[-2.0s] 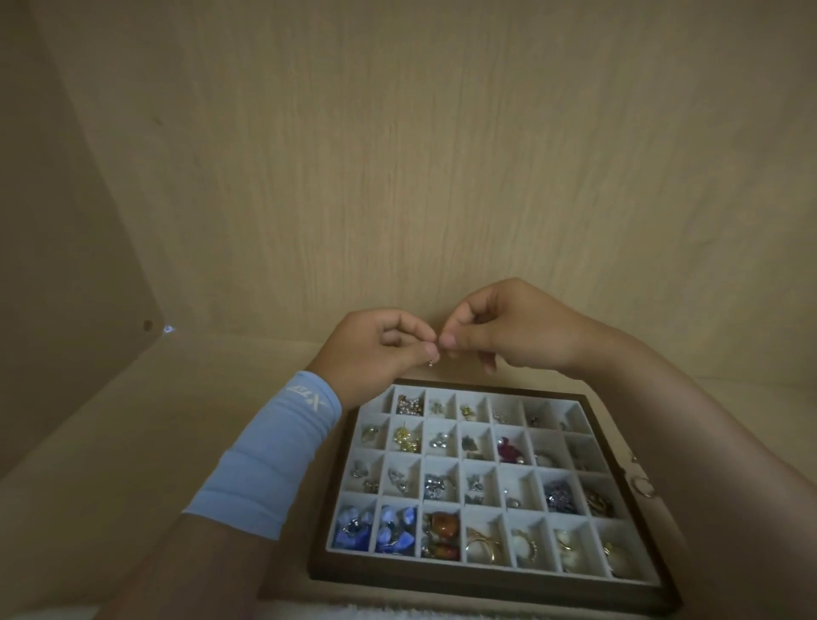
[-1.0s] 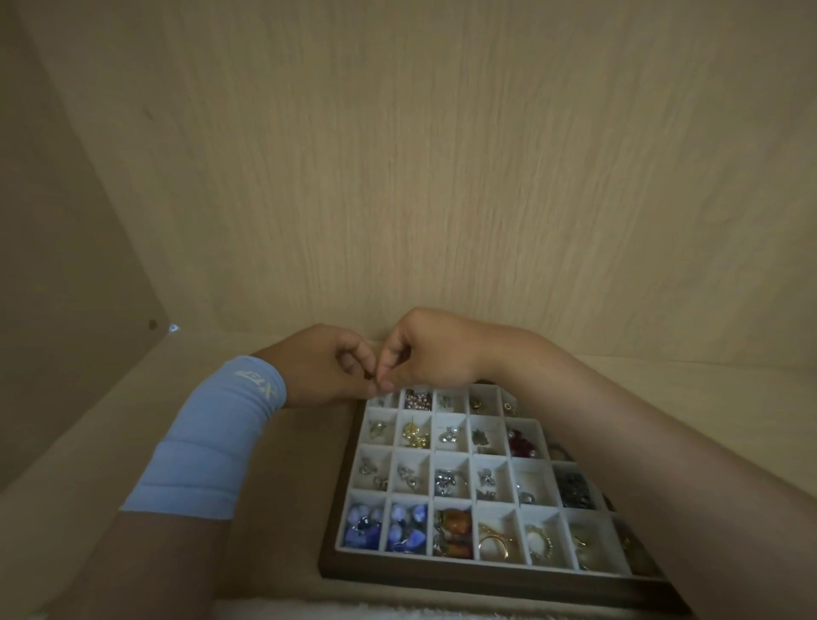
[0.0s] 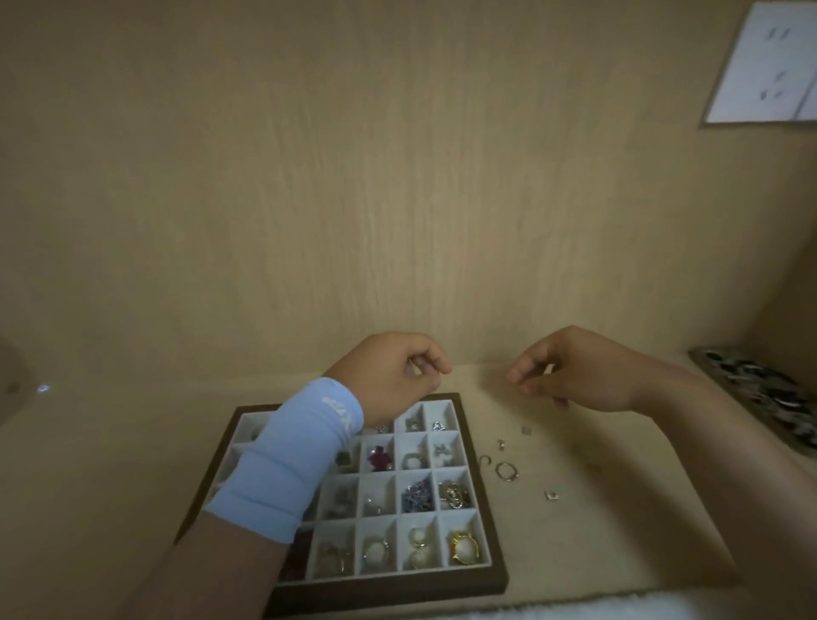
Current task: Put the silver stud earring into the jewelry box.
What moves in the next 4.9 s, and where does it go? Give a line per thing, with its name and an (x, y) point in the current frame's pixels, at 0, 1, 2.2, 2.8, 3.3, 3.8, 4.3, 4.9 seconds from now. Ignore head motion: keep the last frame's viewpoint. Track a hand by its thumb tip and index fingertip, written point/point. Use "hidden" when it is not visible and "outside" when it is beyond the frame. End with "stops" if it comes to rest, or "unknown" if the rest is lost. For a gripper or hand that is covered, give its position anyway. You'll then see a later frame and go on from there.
small square stud earring: (526, 431) (526, 431) (396, 354) (392, 344) (374, 366) (347, 403) hidden hidden
left hand: (435, 378)/(451, 375) (519, 403)/(528, 402) (388, 359)/(394, 354) (390, 338)/(389, 341) (376, 360)/(374, 351) (334, 405)/(344, 399) (341, 400)/(355, 401) (391, 415)/(397, 416)
right hand: (525, 389)/(513, 386) (553, 420)/(551, 421) (403, 353)/(400, 350) (398, 349)/(393, 347) (375, 371)/(376, 367) (349, 405)/(351, 403) (377, 375)/(377, 381) (396, 366)/(395, 370)

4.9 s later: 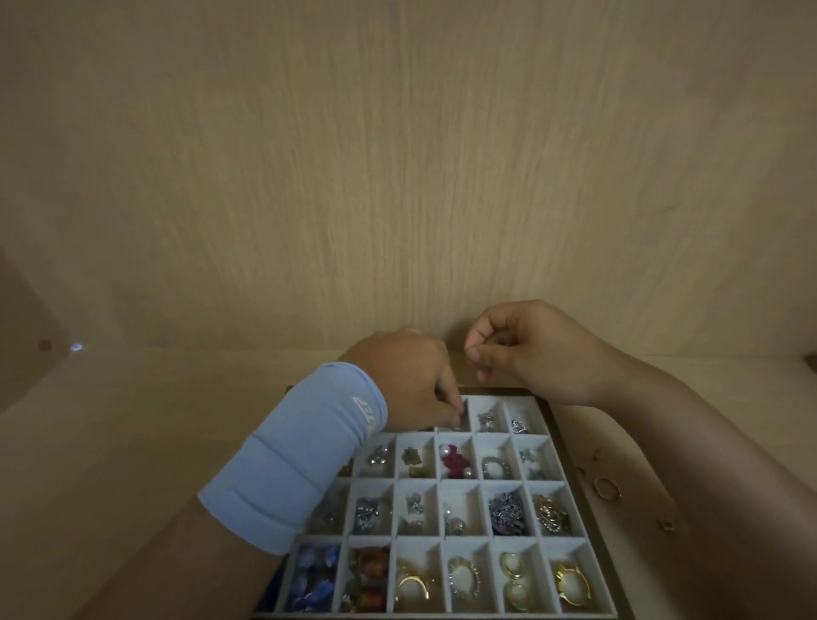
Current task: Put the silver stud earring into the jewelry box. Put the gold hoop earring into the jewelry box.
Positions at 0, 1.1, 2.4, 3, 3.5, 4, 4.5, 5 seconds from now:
silver crystal stud earring: (518, 426) hidden (316, 419) stops
left hand: (462, 409)/(467, 411) (532, 416)/(520, 418) (329, 409)/(321, 407) (490, 392)/(496, 372) (503, 400)/(520, 389) (627, 432)/(643, 437) (658, 448)/(659, 439) (609, 423)/(612, 424)
right hand: (469, 353)/(469, 357) (534, 338)/(530, 351) (346, 393)/(348, 397) (508, 398)/(506, 401) (544, 388)/(532, 391) (687, 432)/(664, 430) (660, 451)/(653, 443) (670, 502)/(659, 481)

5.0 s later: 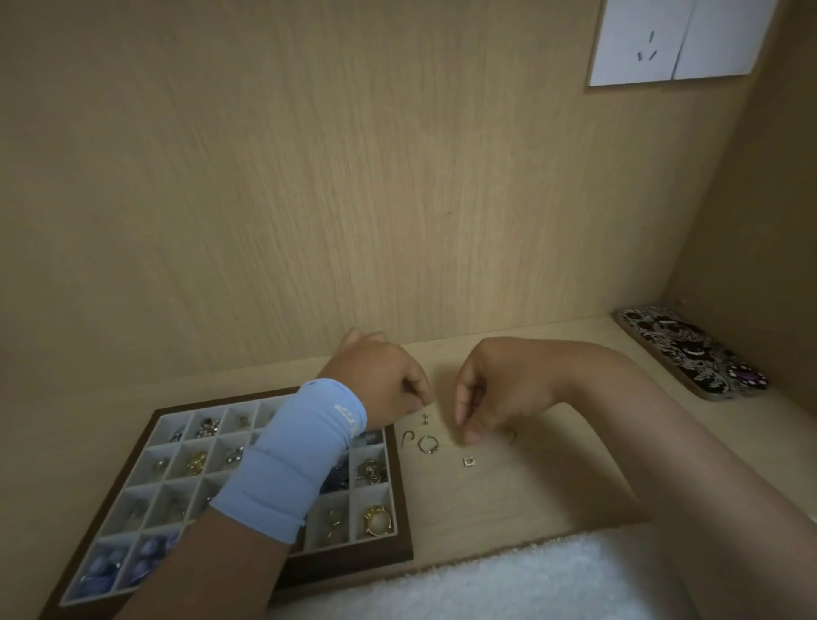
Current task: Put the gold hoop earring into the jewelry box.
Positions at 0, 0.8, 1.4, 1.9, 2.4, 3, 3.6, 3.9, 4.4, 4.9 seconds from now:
silver hoop earring: (428, 444) (433, 424) (296, 353) (176, 395) (121, 421) (123, 428) (154, 467) (149, 475) stops
small gold hoop earring: (160, 465) (160, 465) (160, 465) (160, 465) (155, 468) (148, 442) (223, 377) (243, 376) (290, 360) (270, 370)
left hand: (430, 391)/(437, 392) (435, 422)/(431, 421) (293, 357)/(288, 362) (168, 391)/(166, 397) (110, 425)/(110, 422) (117, 430)/(115, 427) (157, 456)/(169, 449) (162, 460)/(171, 458) (168, 466)/(174, 459) (183, 415)/(186, 427)
right hand: (461, 443)/(456, 429) (434, 426)/(429, 420) (296, 355)/(291, 358) (187, 396)/(188, 390) (140, 466)/(134, 466) (133, 449)/(137, 447) (213, 374)/(201, 380) (238, 382)/(216, 381) (285, 365)/(272, 362) (265, 372)/(255, 371)

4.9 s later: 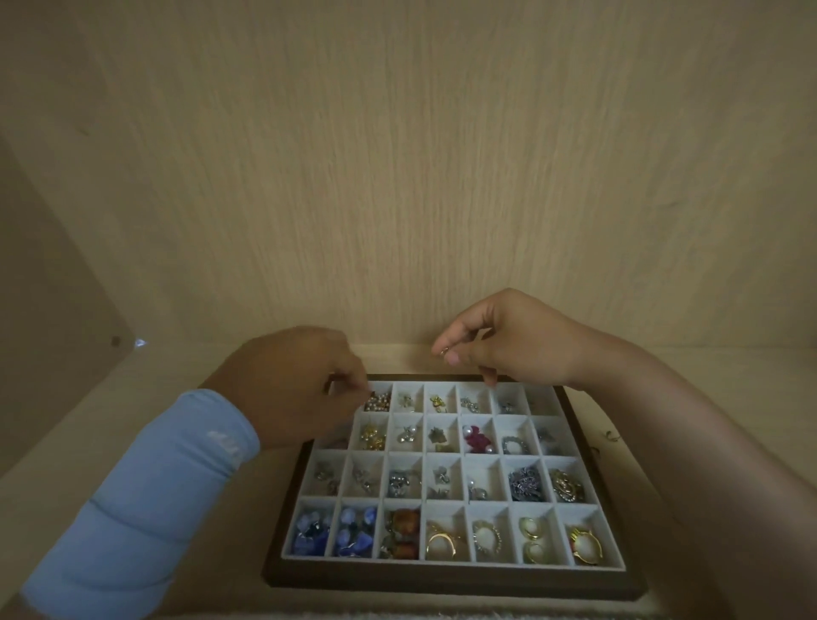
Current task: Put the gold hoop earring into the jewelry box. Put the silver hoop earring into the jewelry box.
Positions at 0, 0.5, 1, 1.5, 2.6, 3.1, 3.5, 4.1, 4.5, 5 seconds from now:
small gold hoop earring: (447, 354) (405, 396) hidden hidden hidden hidden hidden hidden hidden hidden
small gold hoop earring: (648, 431) (648, 431) (648, 431) (646, 429) (563, 374) (508, 366) (574, 400) hidden hidden hidden
left hand: (374, 389)/(369, 399) (385, 379)/(398, 376) (455, 372)/(467, 372) (630, 420)/(627, 412) (565, 374)/(552, 354) (504, 357)/(503, 348) (511, 385)/(523, 386) (477, 380)/(492, 371) (489, 372)/(506, 379) (581, 394)/(597, 396)
right hand: (449, 357)/(437, 354) (411, 402)/(394, 396) (531, 338)/(517, 336) (652, 431)/(639, 421) (567, 377)/(554, 363) (525, 363)/(518, 367) (578, 391)/(597, 408) (544, 381)/(539, 387) (518, 389)/(524, 388) (652, 389)/(647, 389)

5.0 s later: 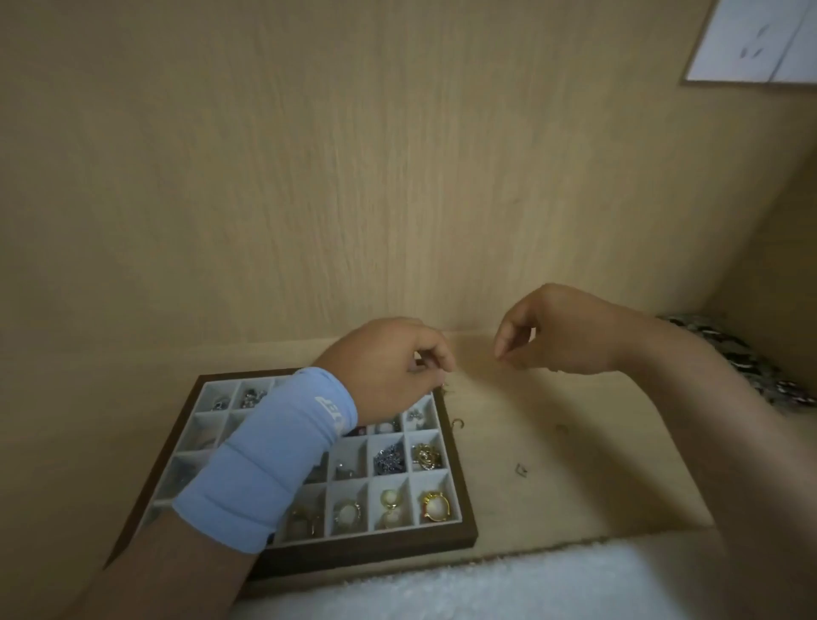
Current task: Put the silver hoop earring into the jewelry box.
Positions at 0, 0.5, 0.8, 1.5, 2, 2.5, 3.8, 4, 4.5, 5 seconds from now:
small square stud earring: (521, 470) (530, 468) (530, 437) (366, 318) (390, 353) hidden hidden hidden hidden hidden
left hand: (442, 371)/(455, 372) (542, 468)/(543, 456) (529, 437)/(530, 436) (368, 325)/(368, 311) (367, 339)/(383, 334) (356, 353)/(377, 356) (279, 415)/(296, 405) (290, 410)/(305, 405) (301, 405)/(315, 404) (264, 375)/(276, 373)
right hand: (503, 362)/(498, 362) (536, 434)/(535, 428) (513, 398)/(499, 403) (363, 317)/(375, 326) (388, 346)/(390, 351) (405, 380)/(414, 387) (327, 466)/(329, 457) (329, 465)/(331, 463) (326, 468)/(331, 460) (338, 465)/(347, 464)

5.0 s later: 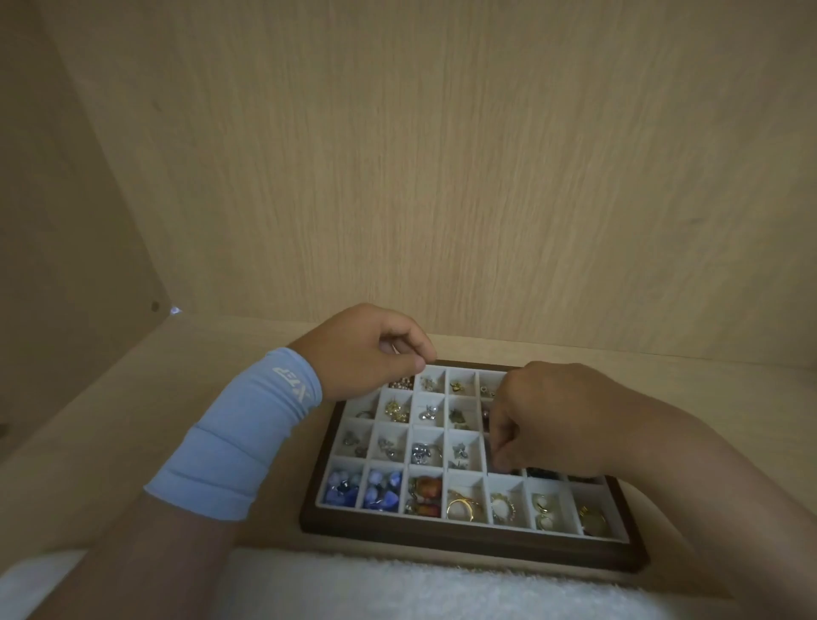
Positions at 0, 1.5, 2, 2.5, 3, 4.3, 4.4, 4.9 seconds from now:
gold hook earring: (652, 448) (652, 448) (652, 448) (645, 453) (603, 444) (603, 444) (603, 444) hidden
gold hook earring: hidden hidden hidden hidden hidden (577, 409) (578, 408) (524, 365)
left hand: (425, 361)/(436, 360) (519, 379)/(531, 384) (622, 421)/(632, 422) (630, 442)/(620, 419) (548, 384)/(545, 375) (576, 409)/(577, 374) (585, 403)/(586, 380) (529, 377)/(531, 371)
right hand: (488, 458)/(494, 458) (583, 368)/(575, 376) (664, 452)/(646, 435) (654, 458)/(645, 446) (535, 377)/(534, 372) (589, 402)/(574, 396) (586, 400)/(575, 398) (531, 370)/(532, 367)

